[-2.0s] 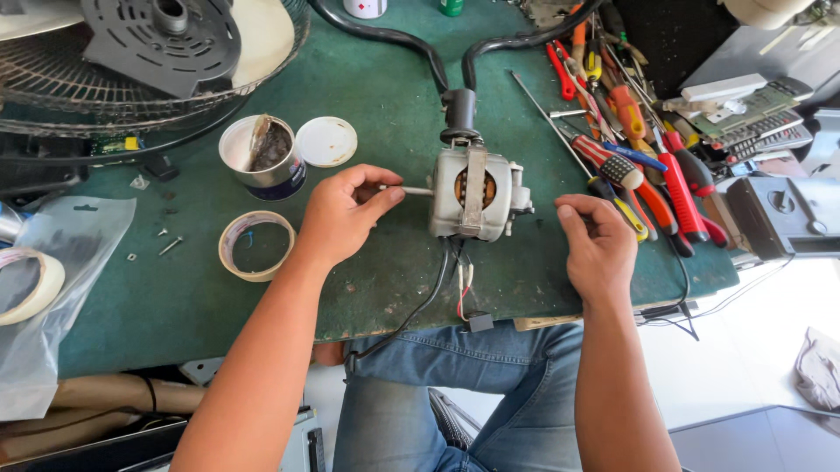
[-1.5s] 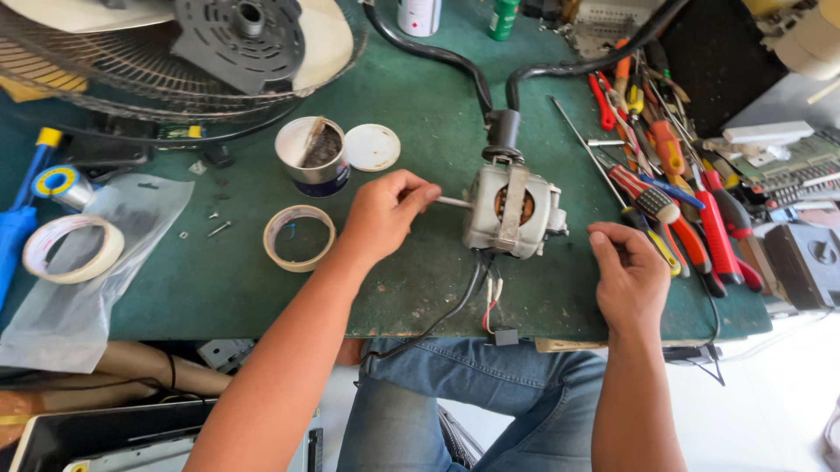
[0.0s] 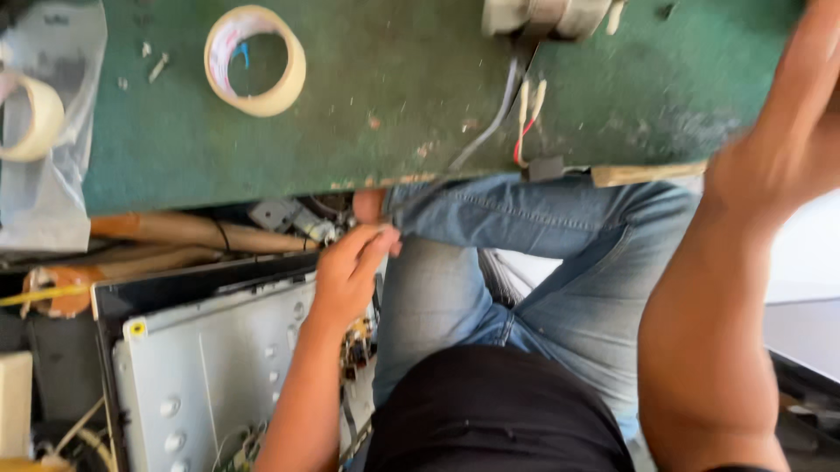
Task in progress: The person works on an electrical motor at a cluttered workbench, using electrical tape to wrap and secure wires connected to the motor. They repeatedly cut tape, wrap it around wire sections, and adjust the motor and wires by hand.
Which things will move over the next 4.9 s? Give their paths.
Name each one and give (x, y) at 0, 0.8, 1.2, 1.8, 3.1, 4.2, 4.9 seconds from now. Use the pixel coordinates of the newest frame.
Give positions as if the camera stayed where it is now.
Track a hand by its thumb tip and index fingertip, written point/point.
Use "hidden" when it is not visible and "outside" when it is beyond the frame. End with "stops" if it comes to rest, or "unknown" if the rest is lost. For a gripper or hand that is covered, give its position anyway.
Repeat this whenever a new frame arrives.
black motor cable with colored wire ends: (420, 199) (583, 239) (554, 250) (584, 217) (632, 197) (636, 197) (633, 204)
left hand: (385, 240)/(395, 233) (422, 307)/(433, 288) (243, 262)/(255, 247) (405, 305)/(443, 305) (463, 267)/(448, 251) (478, 263)/(478, 262) (496, 272)/(493, 277)
right hand: (798, 86)/(784, 41) (576, 253)/(609, 246) (549, 244)/(575, 246) (516, 283)/(501, 259) (505, 235)/(491, 238) (513, 259)/(513, 237) (516, 273)/(518, 285)

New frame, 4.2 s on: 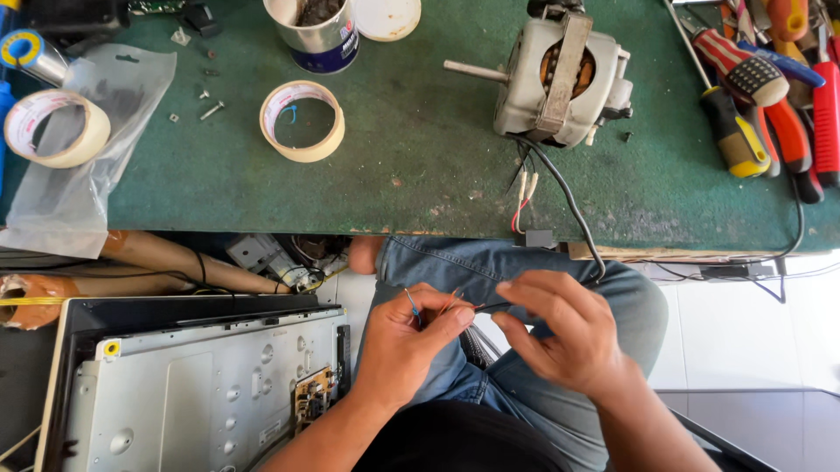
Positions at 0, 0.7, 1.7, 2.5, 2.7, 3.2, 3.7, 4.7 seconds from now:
black motor cable with colored wire ends: (600, 273) (598, 279) (601, 270) (606, 268) (605, 268) (609, 268) (603, 255) (613, 269)
left hand: (468, 316)/(468, 314) (479, 327)/(476, 332) (483, 306)/(483, 314) (488, 311)/(486, 319) (487, 312)/(485, 321) (500, 314)/(497, 311) (494, 319)/(502, 313) (495, 326)/(491, 325)
right hand: (501, 314)/(503, 294) (501, 327)/(501, 339) (506, 314)/(508, 298) (520, 304)/(525, 327) (511, 320)/(517, 301) (521, 307)/(522, 329) (535, 301)/(533, 287) (526, 318)/(525, 305)

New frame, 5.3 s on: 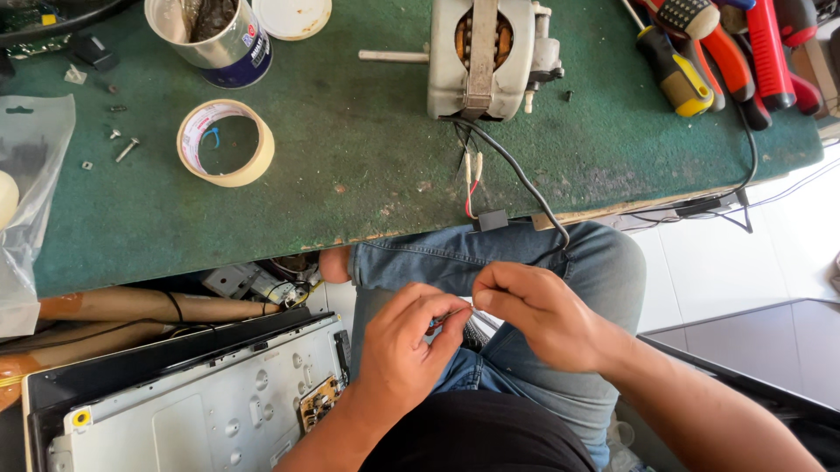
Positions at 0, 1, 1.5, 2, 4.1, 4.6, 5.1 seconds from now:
black motor cable with colored wire ends: (566, 240) (561, 243) (550, 227) (556, 240) hidden hidden (538, 221)
blue-handled wire cutters: (728, 3) (728, 3) (728, 3) (728, 3) (728, 3) outside outside
left hand: (463, 309)/(463, 309) (461, 312)/(460, 313) (454, 312)/(461, 321) (460, 324)/(467, 335) unknown
right hand: (480, 294)/(487, 312) (478, 301)/(481, 315) (488, 298)/(486, 285) (475, 320)/(464, 313) (707, 88)/(723, 78) (727, 3)/outside outside

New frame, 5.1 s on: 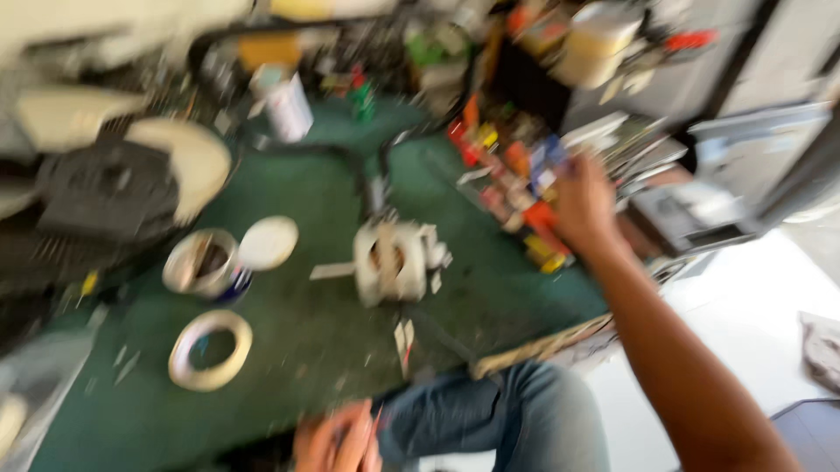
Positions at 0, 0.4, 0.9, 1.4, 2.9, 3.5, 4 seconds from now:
black motor cable with colored wire ends: (475, 367) (486, 385) (478, 372) (465, 359) (482, 385) (484, 385) (492, 384)
blue-handled wire cutters: (549, 160) (584, 308) (485, 423) (428, 433) (438, 446) stops
left hand: (366, 411)/(372, 404) (378, 405)/(387, 398) (394, 417)/(403, 407) (422, 467)/outside (411, 451)/(414, 441) (412, 449)/(417, 443) (411, 444)/(415, 440)
right hand: (568, 171)/(569, 173) (595, 319)/(585, 345) (465, 436)/(459, 436) (430, 461)/(422, 442) (444, 462)/(448, 471) (444, 460)/outside (448, 452)/outside

